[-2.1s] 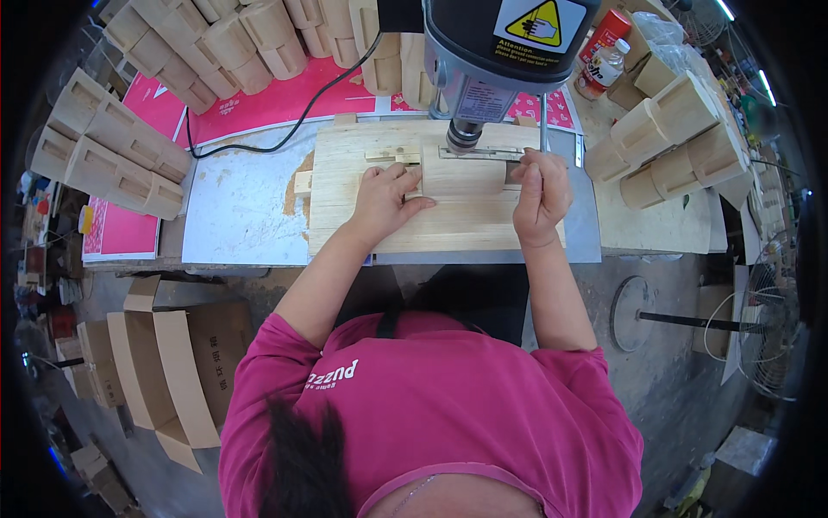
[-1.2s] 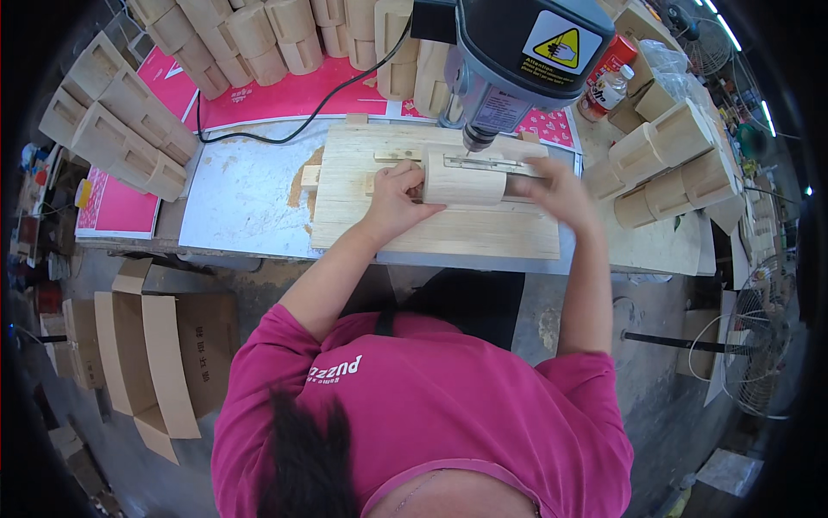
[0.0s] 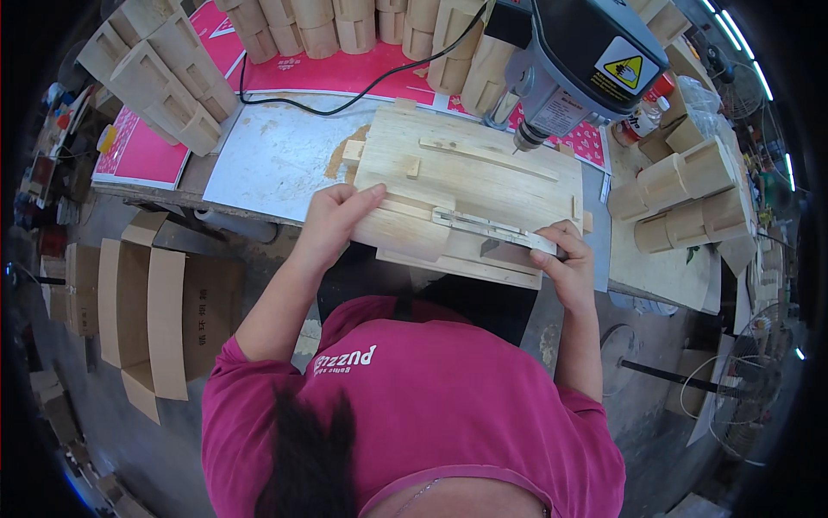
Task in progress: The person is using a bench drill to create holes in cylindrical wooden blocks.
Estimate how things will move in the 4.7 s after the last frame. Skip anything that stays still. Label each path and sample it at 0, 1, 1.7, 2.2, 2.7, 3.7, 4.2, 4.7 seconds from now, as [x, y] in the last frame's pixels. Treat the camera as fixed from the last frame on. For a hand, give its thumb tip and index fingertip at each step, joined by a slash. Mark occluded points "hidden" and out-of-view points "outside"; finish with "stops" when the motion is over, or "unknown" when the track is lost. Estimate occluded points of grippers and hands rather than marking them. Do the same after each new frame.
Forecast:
grooved cylindrical wooden block: [402, 223] [497, 173] [482, 169] [478, 172] [478, 171] [505, 177] [504, 174] [493, 181]
wooden jig with metal guide: [492, 251] [540, 193] [535, 189] [531, 189] [531, 189] [546, 189] [554, 192] [545, 195]
metal drill press feed lever: hidden hidden hidden [616, 146] [606, 154] [590, 151] [636, 95] hidden
left hand: [379, 186]/[372, 211] [460, 205]/[461, 163] [444, 198]/[446, 166] [441, 199]/[443, 164] [442, 199]/[443, 167] [468, 202]/[471, 170] [470, 204]/[470, 172] [465, 209]/[462, 183]
right hand: [529, 255]/[533, 237] [554, 197]/[563, 183] [668, 69]/[667, 57] [626, 168]/[616, 166] [610, 169]/[603, 171] [576, 183]/[573, 174] [659, 70]/[649, 69] [559, 201]/[566, 175]

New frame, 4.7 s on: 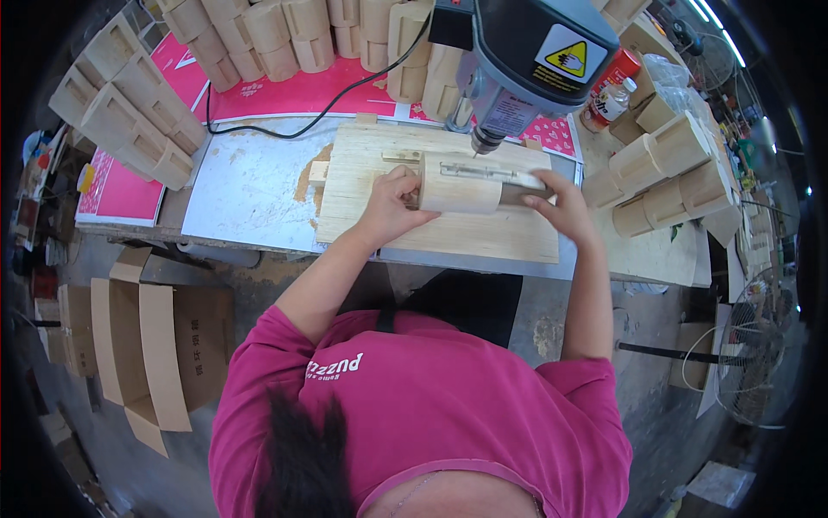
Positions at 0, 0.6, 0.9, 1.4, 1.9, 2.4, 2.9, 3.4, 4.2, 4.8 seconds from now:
grooved cylindrical wooden block: [459, 185] [304, 213] [330, 226] [408, 227] [453, 201] [453, 175] [449, 174] [447, 176] [448, 173] [472, 176]
wooden jig with metal guide: [514, 193] [462, 276] [477, 256] [492, 240] [506, 220] [505, 185] [507, 187] [502, 188] [502, 186] [524, 188]
metal drill press feed lever: hidden hidden hidden hidden hidden hidden hidden [576, 141] [562, 144] [594, 97]
left hand: [434, 217]/[429, 191] [260, 192]/[274, 199] [295, 200]/[303, 217] [380, 188]/[383, 216] [431, 219]/[426, 200] [421, 208]/[418, 176] [414, 208]/[412, 180] [412, 209]/[412, 177] [413, 207]/[412, 175] [438, 208]/[436, 179]
right hand: [528, 197]/[533, 170] [507, 255]/[506, 252] [543, 251]/[541, 237] [537, 243]/[536, 231] [523, 226]/[530, 211] [522, 188]/[530, 168] [628, 44]/[623, 27] [593, 157]/[582, 151] [565, 172]/[556, 165] [615, 67]/[607, 75]

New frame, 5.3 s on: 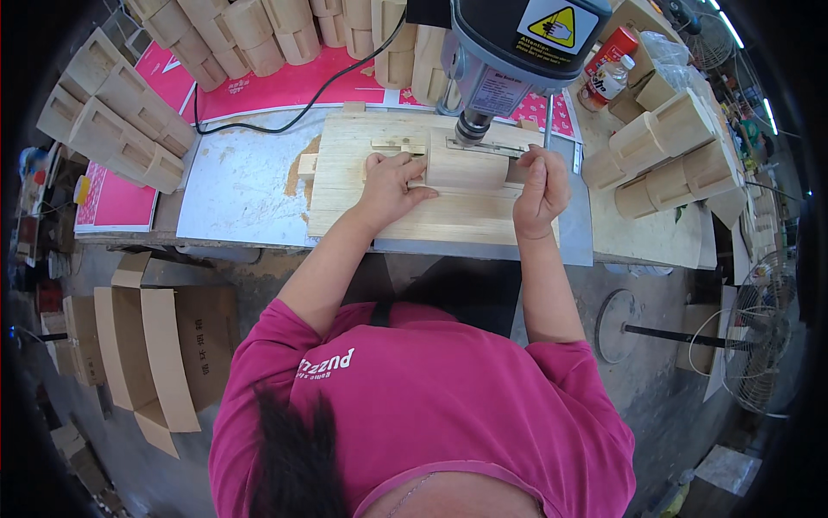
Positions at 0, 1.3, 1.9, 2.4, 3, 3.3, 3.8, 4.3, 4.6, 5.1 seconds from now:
grooved cylindrical wooden block: [467, 162] [405, 211] [266, 177] [155, 168] [66, 108] [74, 102] [63, 111] stops
wooden jig with metal guide: [512, 168] [480, 243] [470, 248] [461, 251] [463, 252] [466, 254] [472, 250] [476, 224] [465, 246] [455, 260]
left hand: [434, 197]/[432, 166] [369, 235]/[358, 220] [213, 172]/[234, 170] [150, 159]/[132, 155] unknown
right hand: [540, 160]/[532, 149] [503, 227]/[505, 216] [491, 220]/[492, 220] [495, 230]/[496, 226] [495, 232]/[497, 225] [496, 232]/[498, 226] [501, 228]/[499, 221] [502, 216]/[498, 206] [496, 227]/[500, 224] [494, 245]/[495, 236]

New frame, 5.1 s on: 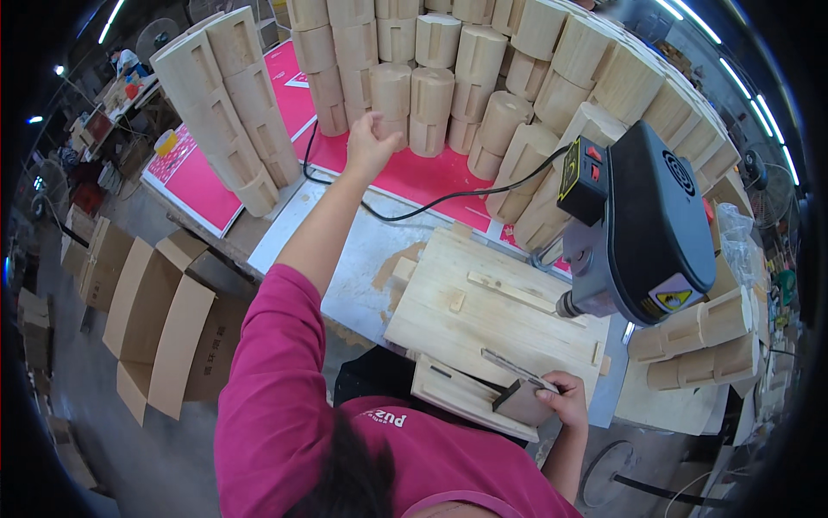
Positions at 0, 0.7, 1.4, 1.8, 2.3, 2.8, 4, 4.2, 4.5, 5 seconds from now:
wooden jig with metal guide: [498, 396] [495, 397] [499, 399] [525, 366] [541, 372] [561, 353] [565, 332] [565, 329] [566, 335] [585, 337]
metal drill press feed lever: hidden hidden hidden hidden hidden hidden [642, 314] [627, 316] [636, 324] [687, 272]
grooved cylindrical wooden block: [391, 89] [386, 89] [410, 280] [447, 337] [489, 356] [521, 329] [519, 307] [520, 305] [520, 309] [544, 313]
left hand: [396, 136]/[379, 117] [395, 100]/[357, 88] [422, 252]/[432, 223] [469, 333]/[476, 308] [465, 290]/[473, 281] [483, 362]/[489, 313] [478, 329]/[489, 297] [480, 327]/[490, 296] [479, 331]/[488, 299] [503, 338]/[511, 304]
right hand: [536, 394]/[540, 386] [534, 397]/[537, 388] [547, 414]/[556, 395] [557, 376]/[565, 362] [561, 378]/[583, 357] [575, 356]/[596, 346] [656, 337]/[645, 335] [610, 343]/[603, 332] [631, 345]/[626, 337] [708, 242]/[695, 253]

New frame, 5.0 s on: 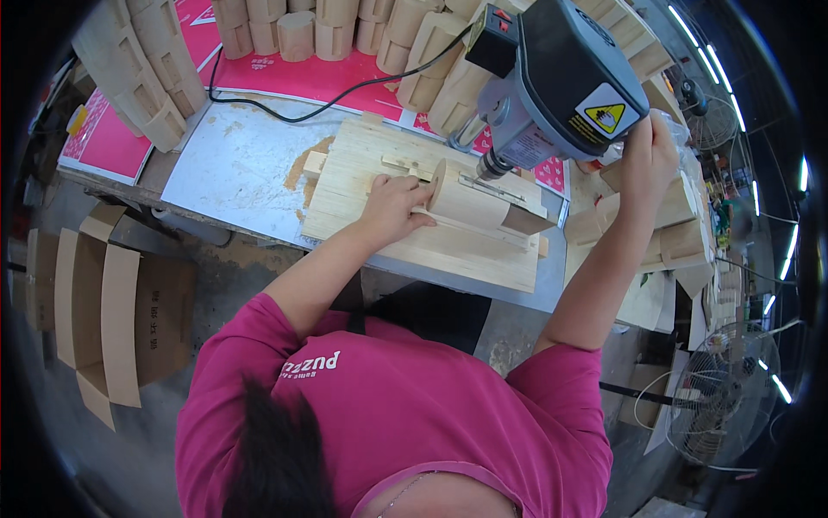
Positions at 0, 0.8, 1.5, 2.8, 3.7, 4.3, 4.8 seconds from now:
wooden jig with metal guide: [517, 218] [517, 219] [499, 242] [468, 264] [487, 209] stops
metal drill press feed lever: [621, 137] [597, 172] hidden hidden hidden [607, 142] [551, 188]
grooved cylindrical wooden block: [470, 197] [466, 199] [448, 220] [407, 241] [440, 189] stops
left hand: [430, 226]/[433, 189] [428, 225]/[433, 191] [411, 242]/[412, 214] [390, 212]/[381, 226] [402, 219]/[406, 182] [400, 220]/[401, 190] [401, 220]/[401, 192]
right hand: [640, 107]/[627, 121] [619, 171]/[605, 173] [517, 243]/[520, 230] [501, 272]/[504, 256] [504, 212]/[514, 192] [629, 112]/[622, 119] [532, 212]/[529, 205]

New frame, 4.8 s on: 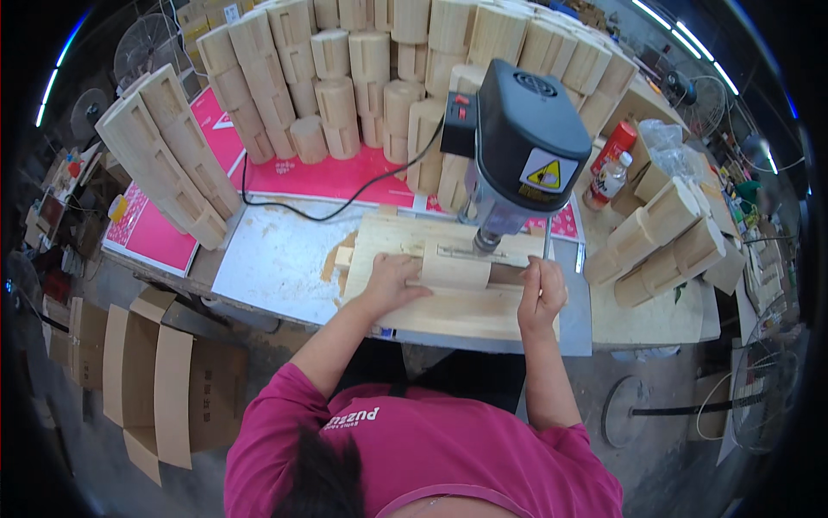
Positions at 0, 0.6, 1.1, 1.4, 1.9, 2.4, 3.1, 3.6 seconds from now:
wooden jig with metal guide: [501, 275] [527, 275] [523, 274] [515, 274] [528, 276] [498, 317] [474, 334] [490, 314]
grooved cylindrical wooden block: [455, 265] [480, 266] [481, 269] [478, 271] [480, 270] [438, 294] [380, 311] [419, 305]
left hand: [427, 294]/[424, 269] [451, 294]/[449, 267] [451, 294]/[448, 268] [451, 296]/[450, 270] [455, 297]/[452, 272] [405, 314]/[403, 292] [352, 279]/[351, 300] [400, 278]/[393, 298]
right hand: [535, 265]/[531, 259] [585, 116]/[584, 130] [549, 267]/[544, 261] [538, 268]/[536, 261] [588, 132]/[577, 135] [526, 312]/[527, 301] [526, 334]/[529, 317] [525, 317]/[526, 303]

